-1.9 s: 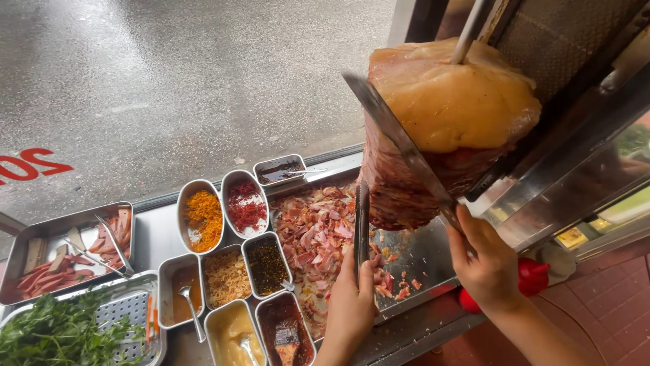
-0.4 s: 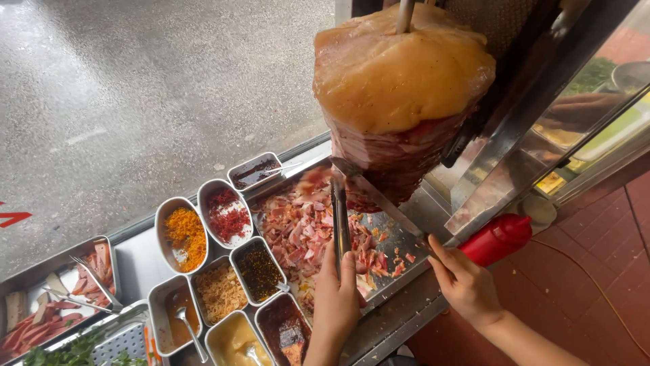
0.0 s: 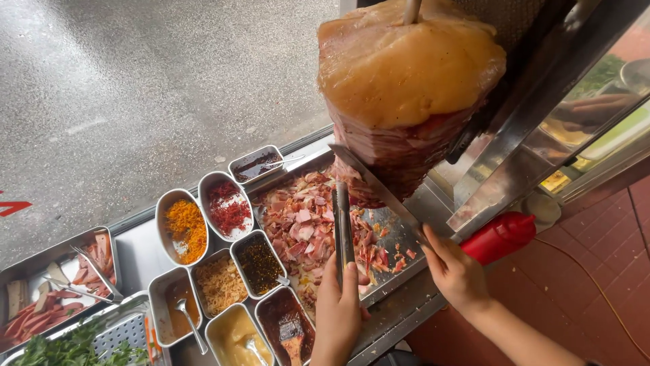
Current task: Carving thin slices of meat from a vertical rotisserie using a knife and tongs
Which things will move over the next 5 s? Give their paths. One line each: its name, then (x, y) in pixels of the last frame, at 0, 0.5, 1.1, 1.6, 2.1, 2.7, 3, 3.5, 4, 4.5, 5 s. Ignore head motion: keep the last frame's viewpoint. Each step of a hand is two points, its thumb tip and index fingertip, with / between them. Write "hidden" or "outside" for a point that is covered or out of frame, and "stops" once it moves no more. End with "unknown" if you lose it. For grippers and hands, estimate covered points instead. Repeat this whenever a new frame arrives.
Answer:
long carving knife: (385, 195) (381, 202) (381, 216) (369, 202) (389, 243) (461, 161) (406, 128) (372, 114) (356, 112) (343, 108) (332, 107)
metal tongs with serrated tips: (343, 234) (346, 250) (346, 259) (351, 255) (333, 261) (361, 228) (348, 224) (342, 226) (346, 200) (342, 195) (340, 203)
left hand: (352, 265)/(352, 253) (348, 269)/(359, 267) (350, 270)/(357, 260) (354, 273)/(359, 260) (337, 274)/(345, 267) (373, 257)/(366, 237) (356, 253)/(353, 231) (350, 251)/(345, 229) (359, 242)/(343, 212) (354, 237)/(340, 207) (351, 242)/(333, 213)
right hand: (426, 249)/(428, 229) (421, 256)/(423, 235) (423, 262)/(420, 244) (410, 246)/(407, 227) (439, 289)/(429, 268) (493, 228)/(510, 207) (449, 199)/(460, 180) (427, 185)/(435, 165) (419, 185)/(422, 165) (410, 184)/(411, 165) (402, 182)/(398, 163)

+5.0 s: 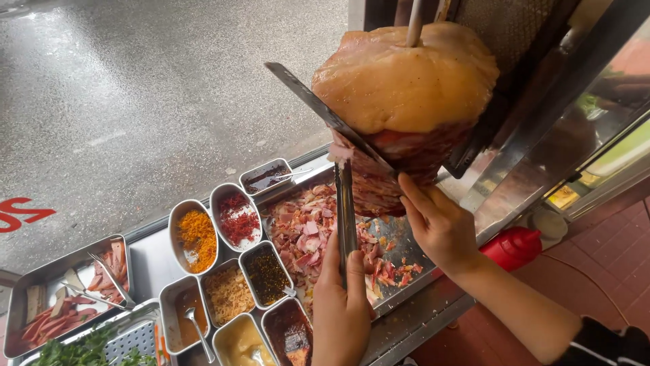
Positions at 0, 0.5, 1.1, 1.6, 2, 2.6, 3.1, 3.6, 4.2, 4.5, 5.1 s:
long carving knife: (340, 125) (342, 140) (382, 188) (388, 207) (375, 204) (378, 211) (368, 212) (392, 253) (408, 156) (378, 155) (387, 168)
metal tongs with serrated tips: (346, 217) (338, 234) (343, 235) (348, 235) (347, 248) (344, 250) (348, 251) (336, 270) (353, 237) (345, 240) (350, 219)
left hand: (357, 255)/(340, 226) (349, 259)/(333, 235) (349, 265)/(346, 247) (355, 263)/(352, 247) (355, 268)/(353, 253) (349, 270)/(352, 264) (353, 268)/(358, 262) (344, 288)/(346, 283) (362, 257)/(358, 240) (354, 265)/(356, 253) (359, 253)/(352, 227)
right hand: (407, 197)/(403, 179) (410, 210)/(404, 193) (428, 251)/(427, 231) (432, 267)/(431, 246) (417, 266)/(415, 243) (419, 265)/(417, 245) (413, 260)/(406, 241) (443, 303)/(434, 282) (455, 228)/(464, 203) (426, 224)/(432, 202) (432, 240)/(436, 219)

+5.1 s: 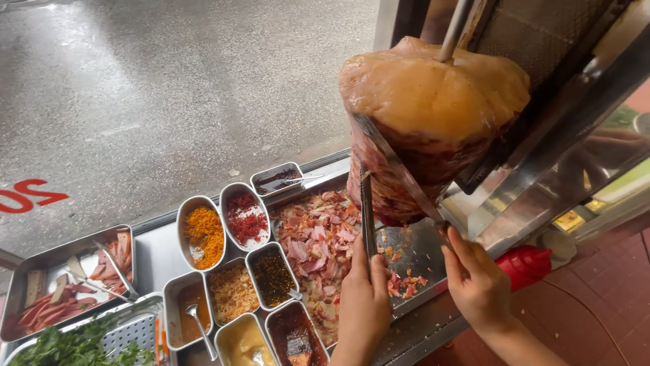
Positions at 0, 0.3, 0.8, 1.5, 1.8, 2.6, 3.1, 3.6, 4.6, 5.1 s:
long carving knife: (406, 178) (381, 146) (395, 175) (389, 184) (400, 212) (368, 198) (374, 210) (391, 232) (392, 188) (407, 123)
metal tongs with serrated tips: (369, 224) (370, 227) (372, 230) (365, 248) (367, 245) (366, 268) (359, 269) (365, 261) (371, 248) (361, 230)
left hand: (377, 257)/(369, 232) (378, 265)/(361, 237) (380, 267)/(362, 240) (374, 274)/(366, 255) (376, 274)/(361, 256) (369, 282)/(378, 275) (364, 285)/(366, 275) (369, 279)/(373, 269) (381, 280)/(376, 264) (369, 258)/(361, 240)
right hand: (446, 251)/(454, 231) (429, 219)/(431, 202) (439, 245)/(441, 224) (435, 247)/(437, 228) (438, 274)/(442, 252) (412, 260)/(408, 238) (422, 267)/(417, 248) (427, 283)/(425, 262) (436, 269)/(449, 242) (449, 210)/(463, 185)

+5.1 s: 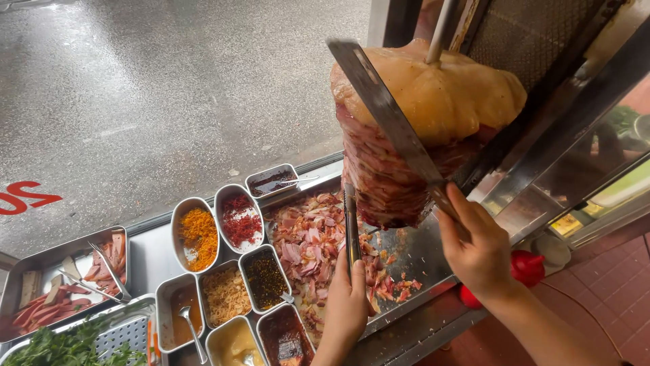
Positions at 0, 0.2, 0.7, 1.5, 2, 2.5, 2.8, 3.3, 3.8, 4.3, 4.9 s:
long carving knife: (397, 126) (388, 158) (413, 178) (384, 158) (392, 185) (395, 215) (367, 182) (360, 190) (365, 202) (374, 253) (439, 159)
metal tongs with serrated tips: (352, 234) (351, 232) (350, 234) (353, 236) (351, 235) (352, 238) (352, 243) (358, 253) (357, 258) (331, 268) (365, 234)
left hand: (360, 263)/(353, 244) (358, 261)/(348, 244) (356, 262)/(350, 243) (360, 266)/(353, 249) (358, 265)/(349, 247) (359, 268)/(352, 249) (360, 272)/(355, 253) (363, 277)/(366, 265) (362, 279)/(365, 270) (341, 287)/(348, 282) (376, 265)/(372, 248)
right hand: (441, 214)/(453, 190) (433, 230)/(438, 205) (443, 250)/(454, 226) (421, 229)/(427, 208) (430, 252)/(435, 231) (434, 279)/(435, 256) (411, 242)/(410, 224) (403, 249)/(401, 229) (408, 261)/(405, 241) (424, 298)/(412, 273) (471, 238)/(486, 211)

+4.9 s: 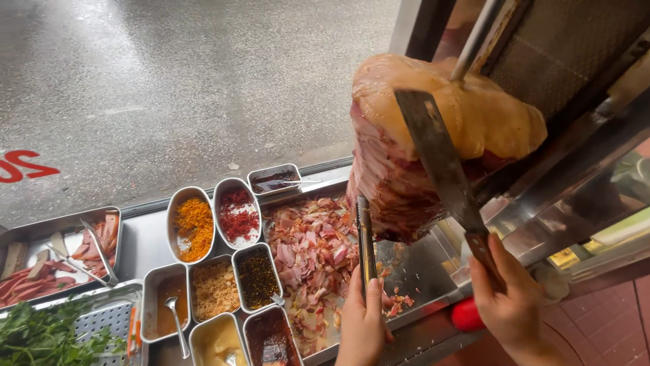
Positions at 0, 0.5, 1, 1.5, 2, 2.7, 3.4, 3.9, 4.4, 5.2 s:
long carving knife: (450, 180) (420, 179) (403, 165) (389, 149) (376, 163) (379, 182) (390, 225) (387, 235) (374, 225) (389, 268)
metal tongs with serrated tips: (367, 247) (355, 240) (351, 239) (354, 241) (354, 242) (350, 255) (355, 256) (351, 271) stops
left hand: (375, 280)/(372, 261) (361, 274)/(361, 259) (356, 270)/(352, 253) (359, 274)/(358, 256) (358, 274)/(353, 253) (354, 282)/(358, 270) (358, 284)/(359, 264) (351, 288)/(361, 288) (350, 291)/(351, 272) (346, 295)/(348, 275)
right hand: (474, 263)/(493, 238) (444, 252)/(460, 229) (427, 240)/(442, 221) (420, 228)/(430, 206) (409, 234)/(416, 213) (417, 250)/(421, 230) (421, 287)/(425, 264) (418, 294)/(420, 271) (404, 285)/(405, 262) (417, 325)/(415, 297)

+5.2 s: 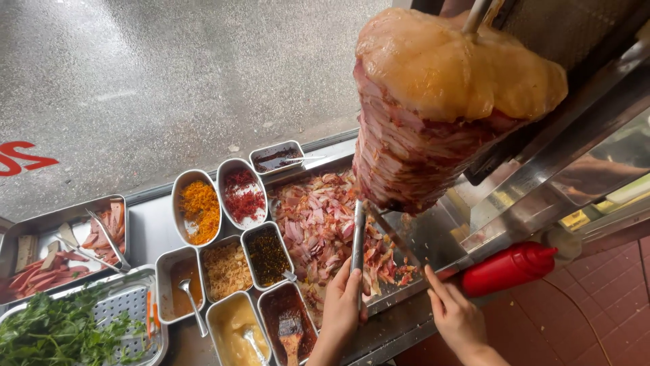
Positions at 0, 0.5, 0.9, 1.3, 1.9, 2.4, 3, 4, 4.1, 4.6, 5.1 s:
long carving knife: (399, 242) (423, 245) (480, 167) (418, 109) (419, 157) (416, 169) (396, 138) (386, 149) (376, 143) (371, 158) (370, 172)
metal tongs with serrated tips: (359, 250) (343, 262) (380, 232) (361, 220) (359, 215) (360, 217) (362, 220) (365, 222) (365, 223) (362, 235) (366, 238)
left hand: (358, 271)/(359, 251) (352, 288)/(329, 261) (387, 265)/(370, 243) (365, 252)/(357, 230) (363, 247)/(353, 225) (364, 249)/(350, 225) (366, 254)/(353, 231) (370, 256)/(364, 235) (369, 256)/(363, 233) (366, 258)/(364, 245) (370, 262)/(370, 253)
right hand: (430, 296)/(427, 269) (448, 314)/(465, 283) (504, 246)/(527, 220) (447, 200)/(464, 170) (449, 233)/(461, 208) (451, 242)/(459, 219) (435, 211)/(443, 190) (424, 220)/(430, 198) (416, 217)/(419, 191) (414, 222)/(414, 200) (414, 230)/(411, 209)

